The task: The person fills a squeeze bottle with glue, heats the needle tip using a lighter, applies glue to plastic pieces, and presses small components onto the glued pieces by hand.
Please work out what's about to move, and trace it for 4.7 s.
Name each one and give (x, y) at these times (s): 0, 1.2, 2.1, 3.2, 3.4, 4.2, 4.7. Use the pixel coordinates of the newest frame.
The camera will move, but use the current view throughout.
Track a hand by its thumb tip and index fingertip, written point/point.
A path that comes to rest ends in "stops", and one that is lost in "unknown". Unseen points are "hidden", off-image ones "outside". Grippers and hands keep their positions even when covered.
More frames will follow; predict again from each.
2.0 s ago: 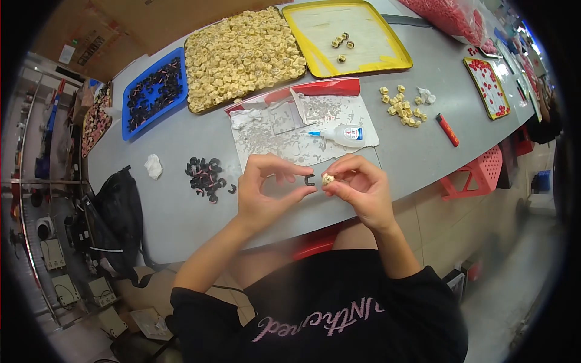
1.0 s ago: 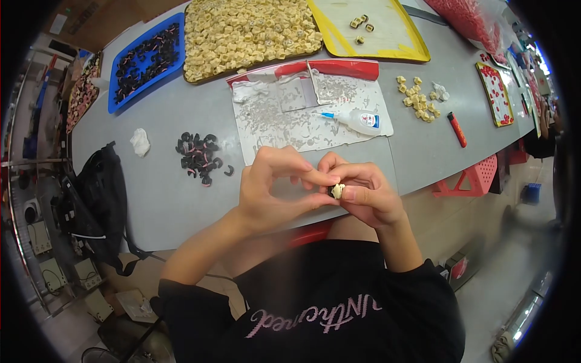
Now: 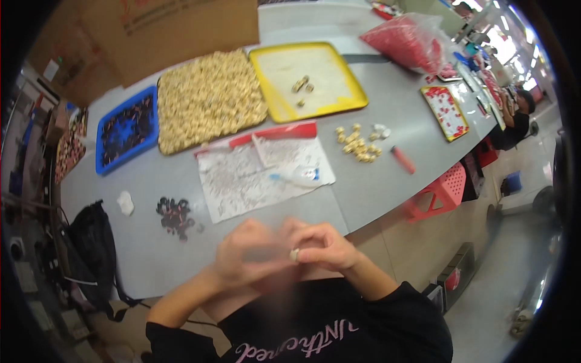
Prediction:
black curved plastic piece: hidden hidden hidden hidden hidden (312, 267) (298, 211)
cream plastic figure head: (294, 255) (330, 297) (341, 304) (335, 307) (334, 308) (315, 265) (300, 208)
left hand: (285, 261)/(274, 237) (322, 299)/(318, 313) (335, 302)/(336, 312) (333, 308)/(339, 307) (331, 308)/(336, 308) (316, 272)/(301, 248) (195, 245)/(184, 235)
right hand: (298, 262)/(286, 255) (337, 304)/(322, 300) (347, 310)/(340, 307) (339, 315)/(328, 309) (339, 315)/(327, 310) (329, 263)/(309, 271) (302, 221)/(300, 203)

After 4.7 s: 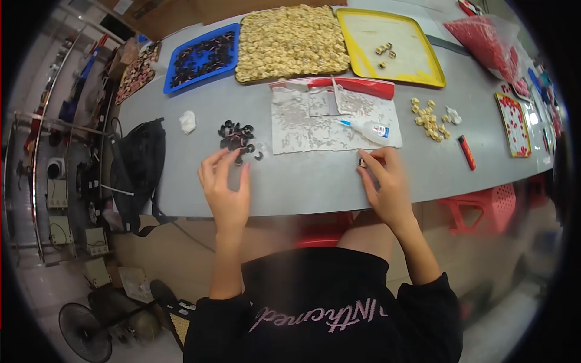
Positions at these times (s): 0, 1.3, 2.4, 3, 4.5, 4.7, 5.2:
black curved plastic piece: (259, 156) hidden (349, 151) (348, 151) (348, 154) (349, 155) (344, 153)
glue squeeze bottle with blue needle tip: (371, 131) (416, 126) (411, 122) (402, 124) (395, 125) (395, 125) (400, 121)
left hand: (249, 168)/(242, 154) (285, 164)/(283, 158) (350, 158)/(330, 137) (351, 160)/(321, 136) (353, 163)/(319, 138) (354, 164)/(319, 137) (347, 160)/(310, 133)
right hand: (362, 173)/(366, 154) (428, 123)/(417, 117) (433, 115)/(406, 104) (421, 114)/(395, 106) (415, 113)/(387, 108) (414, 113)/(386, 108) (420, 110)/(393, 106)

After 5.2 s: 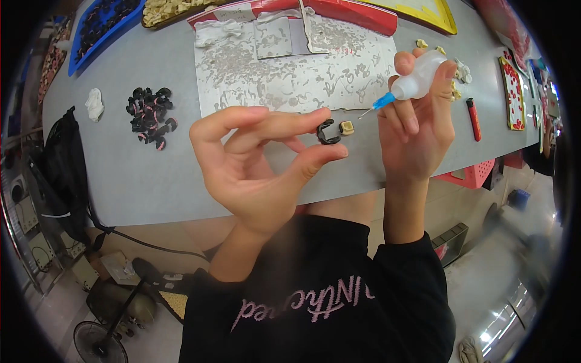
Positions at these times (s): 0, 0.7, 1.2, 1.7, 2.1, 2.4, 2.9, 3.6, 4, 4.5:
black curved plastic piece: (326, 132) (326, 135) (327, 168) (313, 161) (268, 160) (256, 155) (287, 180) (332, 217) (350, 260) (344, 283)
cream plastic figure head: hidden hidden hidden hidden hidden hidden hidden (442, 180) (377, 245) (364, 270)
glue squeeze bottle with blue needle tip: (419, 77) (429, 77) (434, 71) (422, 78) (379, 75) (361, 80) (366, 82) stops
left hand: (333, 147)/(256, 103) (333, 153)/(254, 106) (340, 204)/(251, 117) (335, 182)/(245, 119) (283, 169)/(210, 130) (267, 165)/(204, 134) (267, 156)/(216, 125) (340, 222)/(293, 194) (354, 262)/(317, 255) (350, 281)/(326, 278)
right hand: (464, 74)/(420, 54) (467, 76)/(430, 55) (469, 75)/(435, 56) (412, 78)/(425, 67) (371, 81)/(389, 64) (386, 91)/(399, 75) (434, 58)/(441, 52) (439, 191)/(451, 173) (373, 247)/(393, 243) (354, 270)/(378, 272)

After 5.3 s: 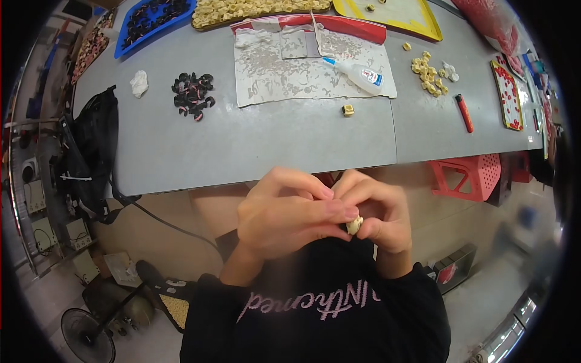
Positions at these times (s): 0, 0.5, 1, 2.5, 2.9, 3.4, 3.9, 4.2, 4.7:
black curved plastic piece: (345, 227) (346, 236) (348, 234) (356, 247) (358, 261) hidden hidden hidden hidden
cream plastic figure head: (355, 225) (355, 237) (357, 236) (360, 249) (358, 266) (357, 273) (357, 249) (356, 245) (345, 246)
left hand: (348, 229)/(346, 204) (350, 246)/(357, 204) (353, 242)/(360, 196) (354, 247)/(359, 236) (352, 263)/(356, 253) (353, 250)/(359, 248) (348, 249)/(352, 238) (338, 243)/(348, 236) (333, 244)/(336, 235)
right hand: (349, 234)/(343, 210) (355, 249)/(341, 228) (356, 244)/(343, 229) (359, 259)/(349, 240) (357, 278)/(346, 256) (355, 282)/(345, 263) (366, 258)/(350, 257) (364, 255)/(345, 253) (351, 258)/(329, 258)

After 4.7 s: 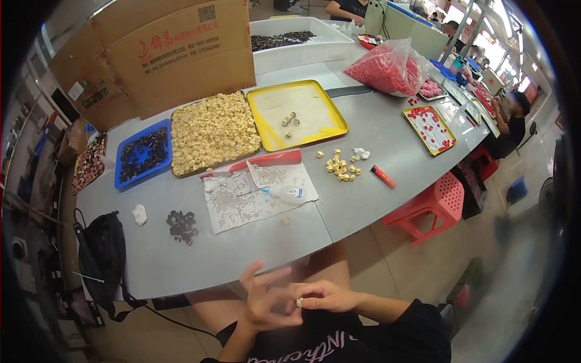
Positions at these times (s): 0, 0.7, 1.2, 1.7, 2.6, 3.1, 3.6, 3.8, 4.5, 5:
black curved plastic piece: hidden (302, 315) (306, 318) (309, 322) (287, 292) (277, 276) (287, 284) (281, 288) (283, 294) (284, 298)
cream plastic figure head: (300, 302) (305, 315) (308, 318) (312, 322) (300, 300) (277, 280) (289, 287) (284, 290) (285, 295) (287, 299)
crumpled white tissue: (360, 154) (360, 154) (360, 154) (360, 154) (360, 154) (360, 152) (304, 271) (295, 287) (292, 298) (313, 257)
left hand: (295, 305)/(291, 297) (311, 313)/(303, 303) (312, 322)/(305, 318) (316, 325)/(311, 321) (301, 300)/(296, 297) (281, 280)/(270, 273) (288, 289)/(273, 276) (290, 295)/(267, 279) (285, 301)/(264, 293) (286, 306)/(263, 294)
right hand: (302, 305)/(291, 311) (306, 320)/(293, 319) (309, 321)/(299, 324) (316, 328)/(302, 328) (303, 301)/(291, 283) (362, 154)/(360, 145) (312, 258)/(307, 244) (305, 287)/(293, 279) (304, 295)/(292, 284) (314, 277)/(297, 268)

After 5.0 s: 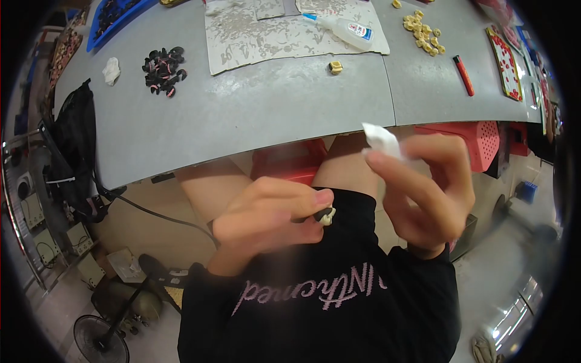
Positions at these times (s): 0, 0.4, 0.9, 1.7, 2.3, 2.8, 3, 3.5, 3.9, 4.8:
black curved plastic piece: (322, 214) (325, 203) (334, 212) (344, 214) (326, 202) (319, 196) (327, 229) (328, 227) (331, 237) (320, 204)
cream plastic figure head: (328, 217) (328, 209) (338, 217) (348, 220) (332, 201) (322, 202) (325, 237) (326, 235) (330, 244) (325, 207)
crumpled white tissue: (383, 143) (354, 167) (357, 186) (394, 147) (344, 190) (384, 154) (404, 143) (454, 40) (449, 21) (460, 16)
left hand: (317, 222)/(288, 209) (324, 222)/(286, 192) (331, 218)/(302, 189) (340, 223)/(310, 174) (332, 222)/(324, 183) (326, 220)/(315, 186) (327, 236)/(308, 223) (330, 231)/(310, 224) (326, 241)/(316, 243) (325, 216)/(312, 211)
right hand: (382, 184)/(373, 163) (367, 196)/(353, 182) (359, 211)/(347, 199) (388, 175)/(385, 165) (356, 200)/(354, 186) (385, 162)/(400, 140) (401, 156)/(420, 133) (458, 50)/(460, 34) (457, 22)/(457, 16) (319, 220)/(328, 190)

